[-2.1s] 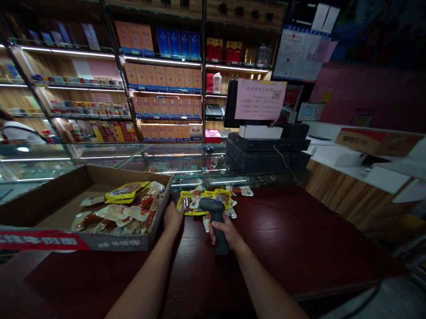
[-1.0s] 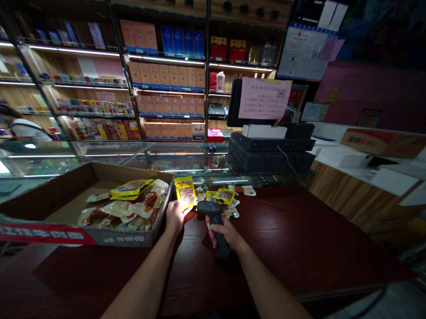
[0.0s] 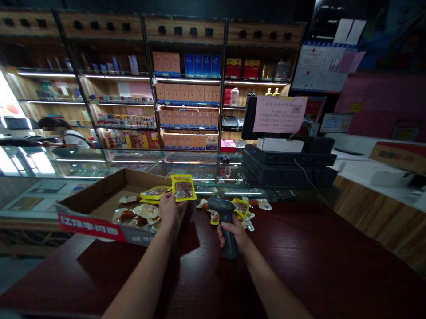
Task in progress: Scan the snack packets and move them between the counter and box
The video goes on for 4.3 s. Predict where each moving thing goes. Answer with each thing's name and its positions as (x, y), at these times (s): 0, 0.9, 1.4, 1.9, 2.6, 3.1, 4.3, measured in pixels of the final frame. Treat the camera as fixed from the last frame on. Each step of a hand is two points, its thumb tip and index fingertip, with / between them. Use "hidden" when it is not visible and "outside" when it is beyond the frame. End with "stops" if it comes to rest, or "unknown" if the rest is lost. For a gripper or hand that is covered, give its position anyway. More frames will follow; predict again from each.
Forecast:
dark gray barcode scanner: (226, 220) (221, 219) (241, 220) (233, 223) (235, 223) (237, 221) (233, 227)
yellow snack packet: (184, 188) (152, 190) stops
clear sausage snack packet: (204, 205) (204, 205) (207, 206) (209, 206) (212, 207) (208, 214) (195, 211)
left hand: (175, 193)/(173, 193) (175, 197)/(168, 191) (214, 207)/(210, 213) unknown
right hand: (222, 223)/(217, 219) (217, 224)/(214, 219) (236, 221)/(232, 219) (230, 226)/(226, 223) (231, 227)/(227, 219) (233, 226)/(229, 219) (228, 231)/(227, 228)

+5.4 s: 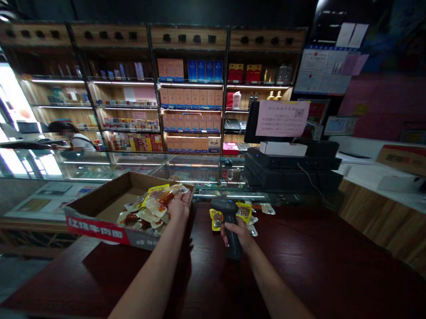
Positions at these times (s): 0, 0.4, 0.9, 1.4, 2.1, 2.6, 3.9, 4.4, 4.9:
dark gray barcode scanner: (229, 218) (236, 221) (247, 231) (239, 235) (239, 236) (240, 237) (229, 223) (264, 228) (260, 228)
clear sausage snack packet: (167, 198) (157, 206) stops
yellow snack packet: (217, 219) (217, 219) (221, 218) (208, 207) (209, 206) (209, 206) (169, 192) (166, 189) (166, 189)
left hand: (182, 193)/(180, 191) (182, 192)/(184, 189) (217, 220)/(214, 224) (208, 213)/(204, 216) (210, 212)/(206, 215) (210, 212)/(205, 216) (184, 192)/(182, 190) (236, 203)/(232, 207) (236, 207)/(232, 211)
right hand: (224, 223)/(221, 219) (231, 225)/(228, 222) (242, 233)/(240, 232) (235, 240)/(233, 235) (235, 240)/(233, 237) (236, 240)/(234, 236) (223, 228)/(220, 223) (259, 227)/(257, 231) (257, 229)/(252, 226)

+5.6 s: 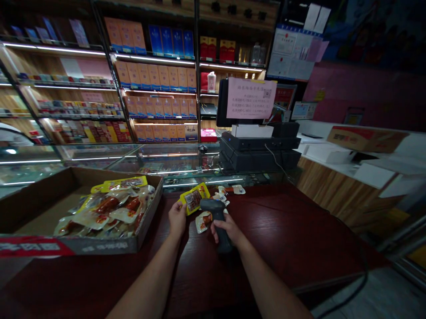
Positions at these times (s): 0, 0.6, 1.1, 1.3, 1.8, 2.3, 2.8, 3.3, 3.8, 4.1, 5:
dark gray barcode scanner: (218, 218) (218, 218) (195, 206) (176, 208) (185, 208) (219, 210) (212, 217) (212, 217) (212, 217) (212, 217) (160, 206)
yellow snack packet: (195, 198) (194, 199) (155, 178) (142, 182) (105, 192) stops
yellow snack packet: (182, 204) (182, 204) (182, 204) (182, 204) (182, 204) (185, 198) (187, 193) (187, 192) (187, 192) (188, 194) hidden
left hand: (187, 204)/(185, 204) (186, 203)/(184, 206) (141, 186)/(143, 190) unknown
right hand: (214, 221)/(211, 219) (214, 220)/(212, 218) (190, 211)/(188, 209) (169, 214)/(169, 210) (179, 215)/(179, 214) (214, 213)/(212, 211) (206, 221)/(206, 220) (206, 221)/(206, 219) (206, 221)/(207, 220) (206, 221)/(207, 219) (149, 212)/(150, 206)

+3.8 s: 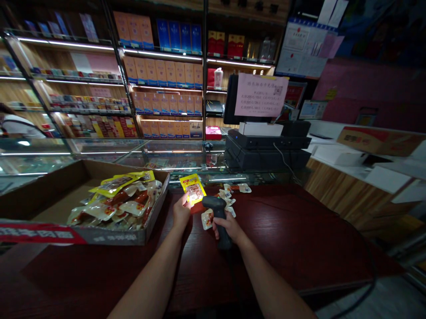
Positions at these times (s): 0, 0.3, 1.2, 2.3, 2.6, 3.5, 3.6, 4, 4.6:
dark gray barcode scanner: (219, 214) (219, 214) (169, 201) (231, 206) (227, 208) (226, 211) (225, 211) (224, 209) (173, 198)
yellow snack packet: (193, 189) (193, 190) hidden (66, 204) stops
clear sausage snack packet: hidden hidden (207, 203) (213, 199) (192, 198) (191, 197) (191, 197) (193, 194) (115, 180)
right hand: (213, 218)/(213, 217) (213, 218)/(213, 216) (159, 206)/(159, 200) (226, 207)/(223, 206) (221, 210)/(220, 209) (219, 213)/(220, 212) (219, 213)/(219, 212) (217, 211)/(216, 210) (165, 202)/(166, 198)

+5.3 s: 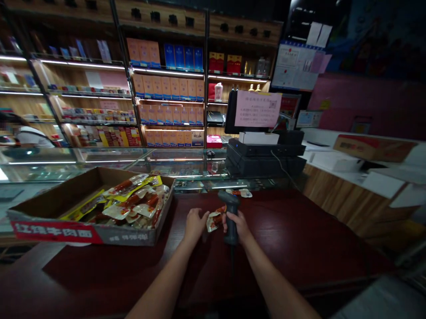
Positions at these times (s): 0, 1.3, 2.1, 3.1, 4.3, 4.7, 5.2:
dark gray barcode scanner: (232, 211) (231, 223) (231, 222) (178, 203) (243, 213) (239, 218) (238, 219)
clear sausage snack packet: (217, 212) (196, 206) (195, 205) (125, 189) stops
clear braised meat snack packet: (217, 221) (217, 221) (217, 221) (217, 221) (211, 210) (208, 208) (208, 207)
left hand: (206, 211)/(203, 212) (192, 211)/(192, 208) (192, 211)/(192, 208) (131, 191)/(123, 190) (208, 215)/(207, 209) (205, 213)/(205, 205) (206, 212)/(204, 206)
right hand: (226, 212)/(224, 211) (226, 226)/(225, 222) (224, 224)/(223, 221) (170, 207)/(171, 203) (238, 215)/(235, 212) (233, 221)/(232, 218) (234, 221)/(233, 219)

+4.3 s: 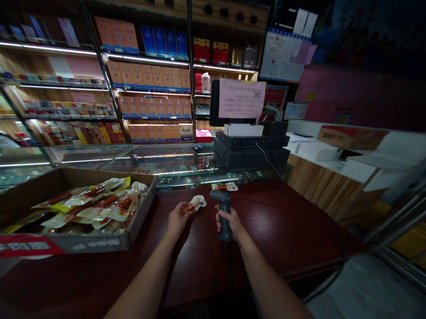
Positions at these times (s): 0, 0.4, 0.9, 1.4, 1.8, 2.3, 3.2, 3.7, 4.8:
dark gray barcode scanner: (224, 208) (220, 214) (220, 214) (219, 214) (193, 204) (147, 203) (238, 200) (238, 198) (220, 210)
clear braised meat snack packet: (191, 207) (188, 205) (188, 204) (185, 205) (151, 188) (86, 194) hidden hidden hidden
clear sausage snack packet: (224, 187) (224, 187) (224, 187) (224, 187) (224, 187) (224, 187) (224, 187) (222, 187) (183, 198)
left hand: (191, 212)/(189, 206) (187, 211)/(187, 203) (188, 210)/(186, 203) (187, 210)/(185, 201) (160, 193)/(158, 185) (103, 193)/(100, 188) (212, 191)/(209, 193) (219, 186)/(213, 189) (177, 201)/(171, 208)
right hand: (219, 211)/(217, 207) (214, 217)/(214, 214) (215, 217)/(214, 215) (213, 217)/(213, 214) (187, 207)/(186, 204) (138, 207)/(140, 204) (232, 197)/(231, 196) (234, 195)/(233, 195) (212, 213)/(213, 212)

